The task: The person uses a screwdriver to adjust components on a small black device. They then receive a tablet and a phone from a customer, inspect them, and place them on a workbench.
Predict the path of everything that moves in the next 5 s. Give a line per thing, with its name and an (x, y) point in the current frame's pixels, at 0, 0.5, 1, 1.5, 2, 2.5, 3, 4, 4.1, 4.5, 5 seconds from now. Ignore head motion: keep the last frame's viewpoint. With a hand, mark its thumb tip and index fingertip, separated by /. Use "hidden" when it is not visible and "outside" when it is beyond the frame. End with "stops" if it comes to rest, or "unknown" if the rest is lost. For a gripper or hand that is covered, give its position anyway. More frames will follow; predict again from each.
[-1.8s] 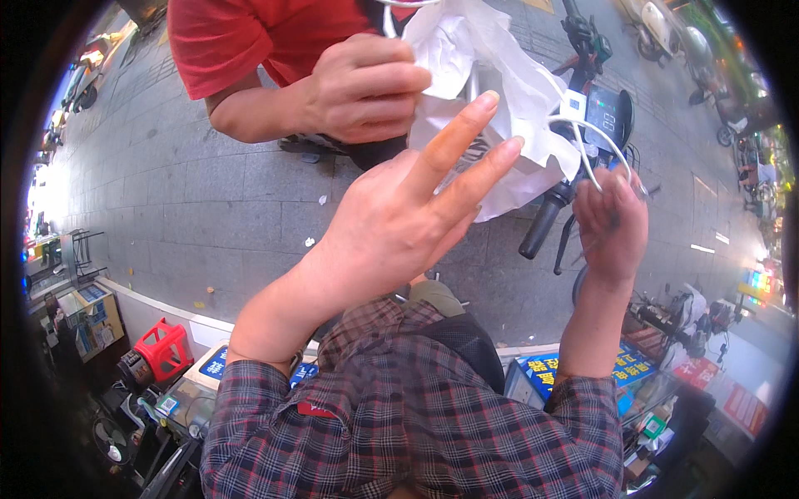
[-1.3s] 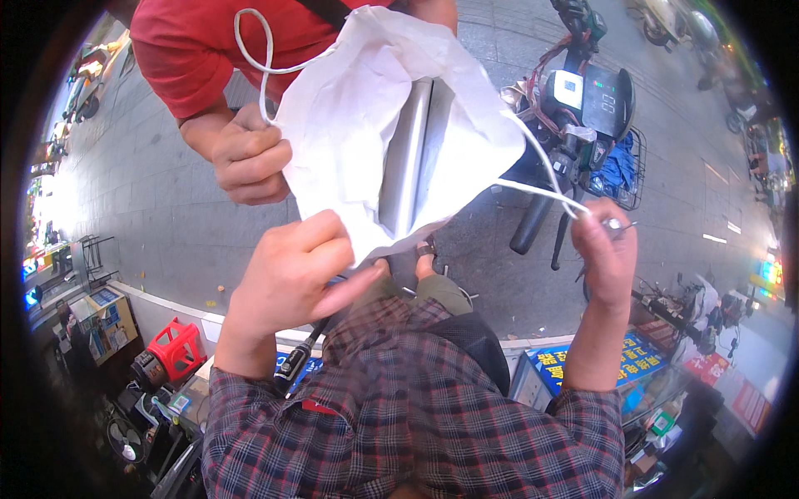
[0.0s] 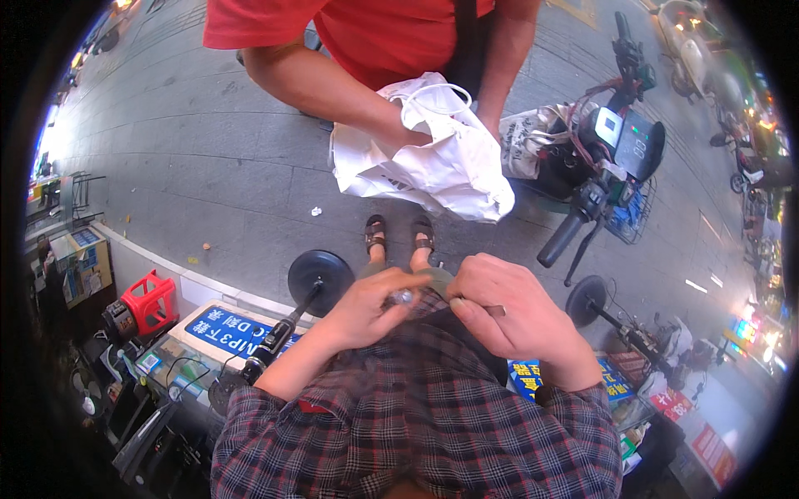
small silver screwdriver: (402, 297) (391, 281) (354, 292) (321, 272) (328, 294) (337, 322) (388, 313) (259, 310) (256, 310) (242, 311) (263, 322)
silver tablet with cylindrical edge: (471, 148) (471, 148) (471, 148) (471, 148) (471, 148) (457, 227) (489, 251) (320, 242) (309, 244) (282, 237) (294, 236)
black tablet: (505, 165) (505, 165) (505, 165) (505, 165) (453, 261) (484, 293) (503, 300) (349, 292) (355, 286) (391, 267) (434, 248)
left hand: (417, 299)/(427, 279) (376, 293)/(406, 292) (336, 265)/(348, 277) (336, 266)/(355, 248) (300, 262)/(342, 245) (343, 332)/(375, 312) (425, 317)/(424, 308) (265, 295)/(269, 297) (259, 295)/(264, 294) (243, 297)/(249, 296) (267, 305)/(271, 305)
right hand: (450, 310)/(457, 301) (411, 317)/(408, 301) (403, 342)/(400, 319) (496, 312)/(491, 290) (574, 319)/(529, 259) (527, 327)/(518, 279) (533, 346)/(526, 299) (380, 280)/(363, 269) (369, 278)/(358, 269) (410, 249)/(393, 246) (443, 198)/(422, 209)

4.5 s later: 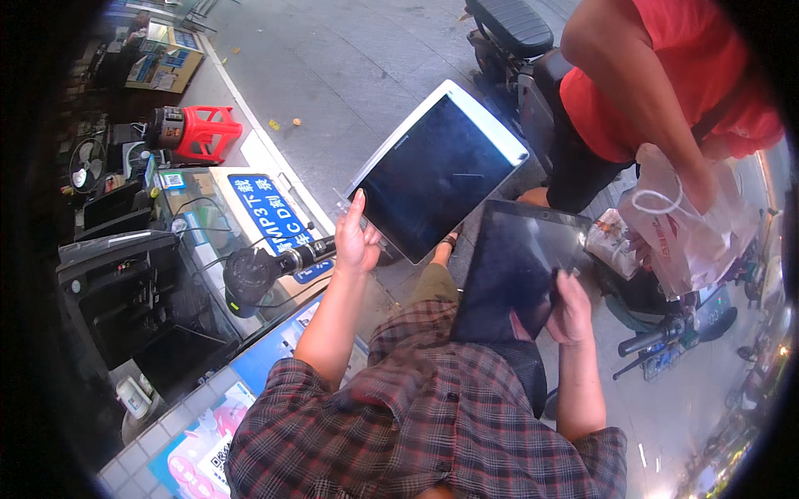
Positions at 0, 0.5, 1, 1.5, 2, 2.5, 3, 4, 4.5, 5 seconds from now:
small silver screwdriver: (346, 206) (365, 233) (390, 250) (399, 260) (433, 233) (428, 253) (445, 270) (434, 265) (426, 269) (427, 277)
silver tablet with cylindrical edge: (437, 171) (457, 183) (481, 206) (505, 241) (495, 261) (494, 243) (472, 263) (443, 245) stops
black tablet: (518, 272) (542, 280) (541, 301) (536, 342) (539, 371) (563, 301) (524, 265) (499, 264) (493, 271) (491, 282)
stack of phones: hidden hidden hidden hidden hidden hidden hidden (637, 246) (627, 257) (617, 279)
left hand: (359, 194)/(365, 197) (384, 220)/(388, 224) (413, 244)/(415, 240) (395, 263)/(420, 259) (446, 238)/(457, 244) (456, 256)/(452, 256) (471, 276)/(466, 278) (459, 279)/(468, 258) (450, 283)/(460, 262) (449, 293)/(458, 271)
right hand: (563, 272)/(542, 258) (590, 249)/(562, 243) (539, 237)/(524, 272) (527, 276)/(517, 300) (527, 303)/(525, 325) (592, 251)/(557, 258) (577, 244)/(563, 247) (571, 280)/(561, 259) (654, 274)/(636, 250) (632, 286)/(625, 266)

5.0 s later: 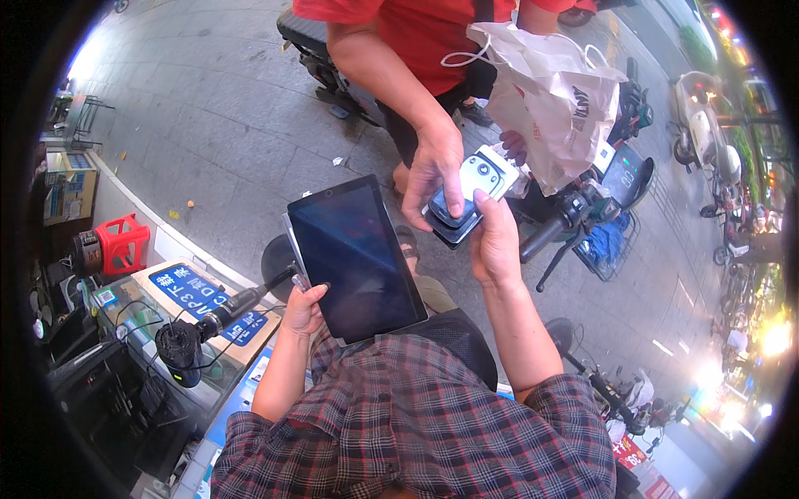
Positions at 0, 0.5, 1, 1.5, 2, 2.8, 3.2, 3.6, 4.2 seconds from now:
small silver screwdriver: (301, 282) (298, 276) (292, 269) (291, 269) (277, 260) (346, 214) (537, 261) (576, 319) (628, 356)
silver tablet with cylindrical edge: (297, 249) (294, 243) (289, 242) (287, 239) (272, 232) (472, 267) (586, 335) (597, 292) (582, 395)
black tablet: (356, 259) (354, 254) (346, 247) (344, 245) (332, 237) (426, 219) (572, 276) (584, 342) (607, 374)
stack of phones: (469, 195) (508, 208) (526, 234) (470, 214) (448, 224) (592, 303) (624, 338) (601, 389) (568, 453)
left hand: (324, 287)/(329, 265) (321, 279)/(323, 267) (314, 272)/(318, 258) (314, 271)/(317, 257) (299, 264)/(304, 245) (373, 265)/(387, 214) (550, 306)/(539, 255) (578, 347)/(573, 324) (619, 365)/(611, 363)
right hand: (479, 190)/(469, 178) (522, 213)/(512, 188) (558, 229)/(510, 202) (509, 208)/(464, 187) (484, 220)/(444, 203) (616, 325)/(589, 275) (635, 353)/(634, 326) (607, 405)/(613, 388) (567, 468)/(576, 450)

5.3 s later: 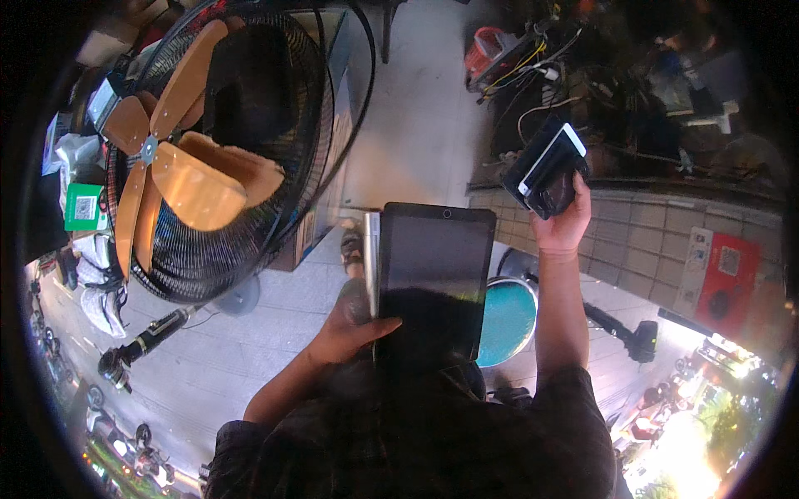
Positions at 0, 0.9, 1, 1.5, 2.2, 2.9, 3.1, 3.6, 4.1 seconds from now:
small silver screwdriver: hidden (436, 119) (438, 89) outside outside outside outside outside outside
silver tablet with cylindrical edge: (373, 268) (388, 119) (390, 90) (407, 24) outside outside outside outside outside
black tablet: (433, 284) (454, 144) (454, 113) (453, 38) outside outside outside outside outside
stack of phones: (547, 167) (571, 100) (583, 81) (564, 28) (548, 6) (553, 7) (549, 6) outside outside
left hand: (390, 324)/(389, 303) (425, 151)/(425, 159) (427, 122)/(429, 134) (436, 48)/(438, 45) outside outside outside outside outside
right hand: (578, 175)/(558, 151) (594, 105)/(573, 91) (605, 90)/(585, 75) (587, 35)/(571, 31) (552, 7)/(553, 12) (554, 6)/(564, 11) (552, 9)/(568, 13) outside (576, 2)/(570, 11)

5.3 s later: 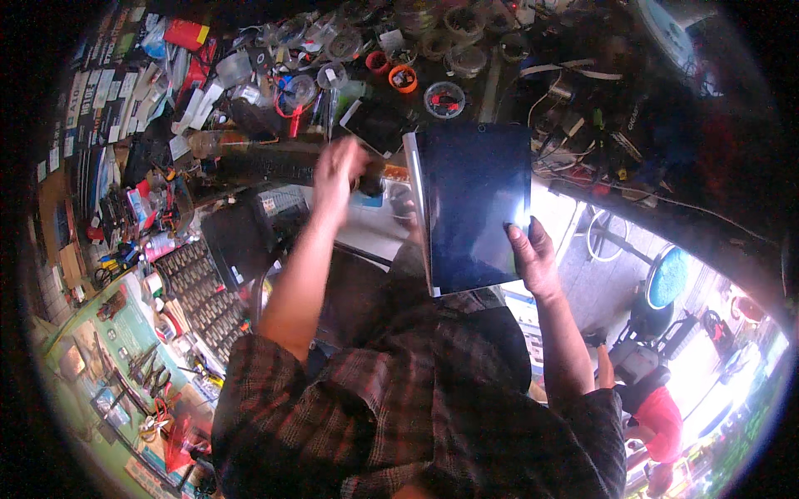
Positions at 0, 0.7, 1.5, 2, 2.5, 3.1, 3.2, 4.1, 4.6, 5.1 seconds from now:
silver tablet with cylindrical edge: (418, 212) (418, 177) (309, 197) (310, 179) (317, 170) (323, 180) (327, 190) (508, 227) (570, 264) (579, 287)
black tablet: (477, 207) (552, 199) (533, 204) (521, 207) (517, 209) (521, 205) (525, 208) (583, 277) (580, 329) (579, 359)
left hand: (350, 145)/(355, 143) (385, 198)/(390, 174) (303, 172)/(345, 162) (339, 151)/(382, 159) (358, 154)/(397, 164) (350, 158)/(375, 172) (332, 171)/(371, 161) (499, 184)/(491, 186) (550, 264)/(556, 232) (568, 294)/(592, 284)
right hand: (510, 226)/(506, 222) (588, 227)/(571, 213) (571, 226)/(553, 216) (561, 226)/(545, 219) (559, 227)/(542, 222) (566, 227)/(549, 219) (567, 223)/(545, 215) (545, 287)/(540, 297) (553, 333)/(546, 325) (557, 357)/(555, 349)

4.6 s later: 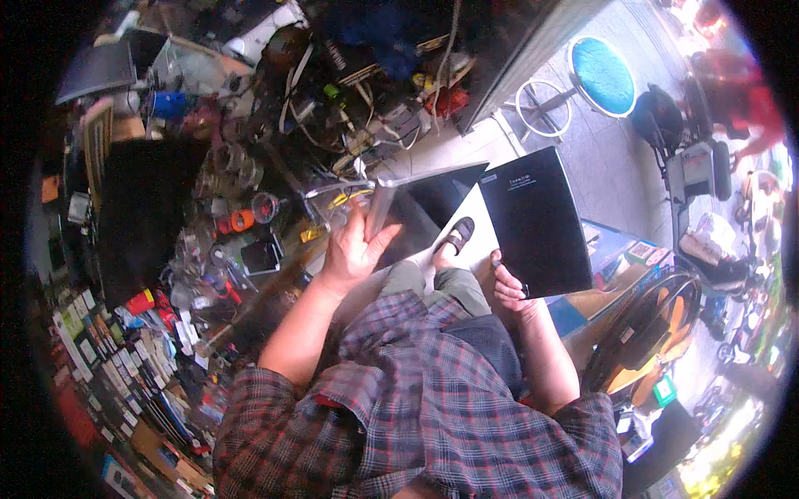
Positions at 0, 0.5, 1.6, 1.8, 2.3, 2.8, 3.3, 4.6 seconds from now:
silver tablet with cylindrical edge: (418, 206) (454, 210) (491, 206) (492, 209) (498, 210) (450, 218) (478, 235) (437, 203)
black tablet: (537, 225) (577, 247) (571, 255) (567, 254) (564, 253) (558, 260) (552, 260) (553, 251)
left hand: (395, 229)/(373, 204) (458, 223)/(457, 195) (459, 170)/(470, 167) (460, 172)/(477, 171) (462, 162)/(490, 173) (473, 190)/(478, 220) (499, 182)/(476, 230) (457, 179)/(464, 201)
right hand: (516, 255)/(495, 258) (552, 267)/(536, 265) (565, 278)/(552, 277) (564, 278)/(551, 277) (567, 279)/(552, 279) (573, 283)/(558, 272) (571, 284)/(552, 274) (572, 284)/(563, 276)

